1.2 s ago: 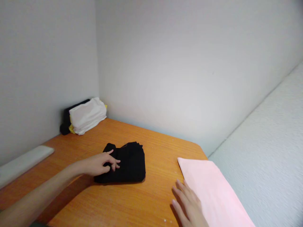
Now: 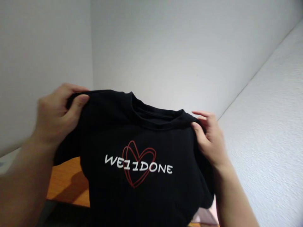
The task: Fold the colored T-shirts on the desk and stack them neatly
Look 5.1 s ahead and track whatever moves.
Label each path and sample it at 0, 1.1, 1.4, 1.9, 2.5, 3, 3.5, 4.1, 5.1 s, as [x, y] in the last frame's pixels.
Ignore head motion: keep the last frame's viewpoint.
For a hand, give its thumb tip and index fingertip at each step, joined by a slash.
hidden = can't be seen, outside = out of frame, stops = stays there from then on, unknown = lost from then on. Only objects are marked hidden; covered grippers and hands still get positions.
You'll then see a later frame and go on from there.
black T-shirt with heart print: [141, 170] [128, 160] [128, 162] [121, 166] [120, 156] [125, 154] [119, 132] [130, 155] [133, 154]
left hand: [87, 103]/[91, 95] [154, 198]/[153, 189] [138, 169]/[135, 176] [95, 153]/[92, 152] [100, 132]/[101, 125] [115, 133]/[114, 129] [72, 116]/[70, 118] [114, 133]/[111, 134] [136, 145]/[139, 139]
right hand: [193, 124]/[192, 113] [161, 142]/[162, 145] [159, 128]/[160, 129] [128, 127]/[129, 124] [126, 136]/[130, 132] [131, 130]/[135, 126] [154, 114]/[167, 105] [132, 136]/[132, 131] [116, 205]/[117, 167]

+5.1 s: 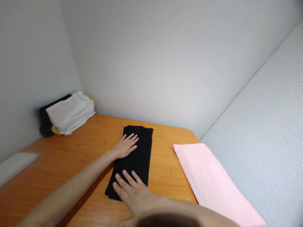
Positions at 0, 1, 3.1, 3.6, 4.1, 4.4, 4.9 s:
black T-shirt with heart print: [134, 161] [139, 171] [212, 186] [220, 194] [229, 203] stops
white T-shirt with small logo: [71, 113] [71, 113] [71, 113] [69, 112] [100, 156] [128, 193] [140, 213]
left hand: [136, 148]/[139, 140] [130, 174]/[124, 167] [183, 189]/[176, 177] [63, 119]/[45, 117] [121, 175]/[126, 168] [131, 210]/[131, 209] [147, 173]/[147, 167]
right hand: outside/[113, 184] [147, 155]/[149, 150] [213, 189]/[213, 181] unknown

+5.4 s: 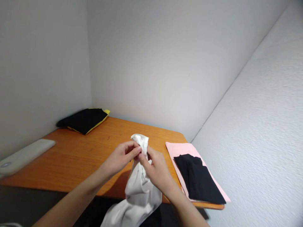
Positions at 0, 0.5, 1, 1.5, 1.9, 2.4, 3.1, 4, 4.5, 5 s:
white T-shirt with small logo: [140, 186] outside [151, 174] [157, 152] [138, 154] [139, 155] [131, 168] [116, 166] [114, 157] [119, 156]
left hand: [144, 148]/[140, 155] [132, 159]/[131, 164] unknown
right hand: [137, 156]/[137, 159] [153, 174]/[152, 182] outside/[287, 108] [244, 91]/[246, 108] [158, 125]/[160, 123] [163, 133]/[165, 131] [173, 131]/[174, 131] [115, 119]/[117, 120] [125, 129]/[125, 124] [119, 139]/[129, 132]

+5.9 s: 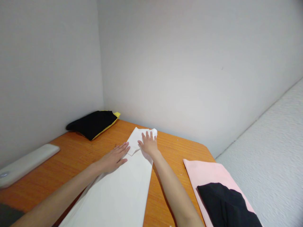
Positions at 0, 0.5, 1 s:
white T-shirt with small logo: [123, 183] [120, 197] [122, 178]
left hand: [125, 161]/[129, 149] [128, 177]/[134, 161] outside/[157, 194]
right hand: [139, 142]/[144, 135] [150, 137]/[152, 133] [150, 138]/[153, 133]

